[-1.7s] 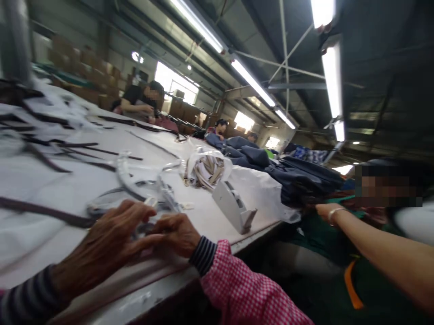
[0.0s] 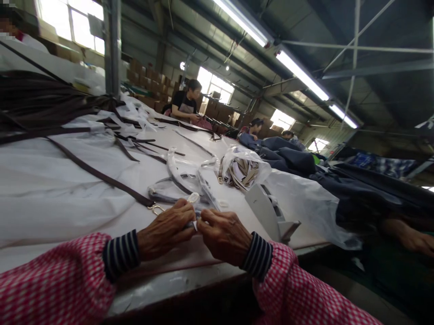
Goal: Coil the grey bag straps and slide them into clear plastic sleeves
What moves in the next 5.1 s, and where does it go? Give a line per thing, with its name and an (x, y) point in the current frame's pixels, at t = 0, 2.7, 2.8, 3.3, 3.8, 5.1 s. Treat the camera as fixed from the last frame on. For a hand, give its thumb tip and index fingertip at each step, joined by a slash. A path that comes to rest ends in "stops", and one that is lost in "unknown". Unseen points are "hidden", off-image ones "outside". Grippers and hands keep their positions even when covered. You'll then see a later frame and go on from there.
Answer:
grey strap in clear plastic sleeve: (196, 218) (189, 207) (191, 205) (187, 205) (188, 207) (190, 219)
left hand: (198, 226)/(194, 230) (190, 208)/(191, 208) (193, 208)/(189, 210) (192, 205)/(188, 211) (191, 208)/(188, 212) (190, 206)/(187, 222)
right hand: (203, 230)/(198, 231) (299, 227)/(304, 234) (298, 228)/(303, 235) (284, 235)/(288, 239) (195, 206)/(201, 218) (205, 216)/(195, 208)

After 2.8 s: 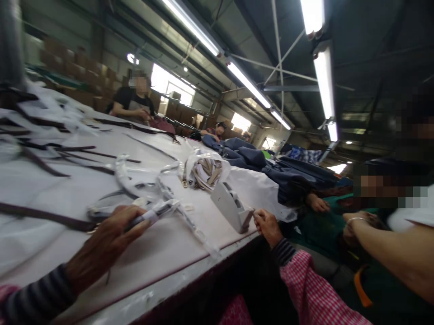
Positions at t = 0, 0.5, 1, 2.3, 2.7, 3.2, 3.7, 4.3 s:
grey strap in clear plastic sleeve: (148, 217) (142, 218) (144, 220) (147, 232) (149, 235) hidden hidden hidden
grey strap in clear plastic sleeve: (125, 184) (125, 184) (125, 184) (125, 184) (125, 184) (125, 184) (125, 184) (140, 193)
left hand: (150, 219)/(147, 223) (149, 216)/(144, 225) (149, 220)/(145, 225) (145, 219)/(143, 236) (158, 242)/(160, 236) unknown
right hand: (253, 214)/(257, 219) (242, 223)/(246, 226) (152, 217)/(160, 228) (165, 225)/(151, 219) (162, 232)/(152, 233) (179, 226)/(178, 215) (156, 207)/(155, 204) (142, 205)/(139, 205)

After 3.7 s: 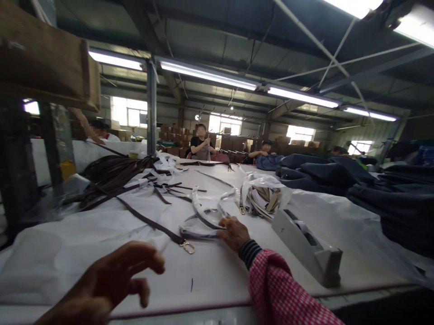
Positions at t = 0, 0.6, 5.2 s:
grey strap in clear plastic sleeve: (205, 219) (208, 217) (325, 310)
left hand: (150, 273)/(169, 254) (201, 224)/(210, 215) unknown
right hand: (220, 231)/(218, 228) (209, 228)/(208, 228) outside/(355, 315)

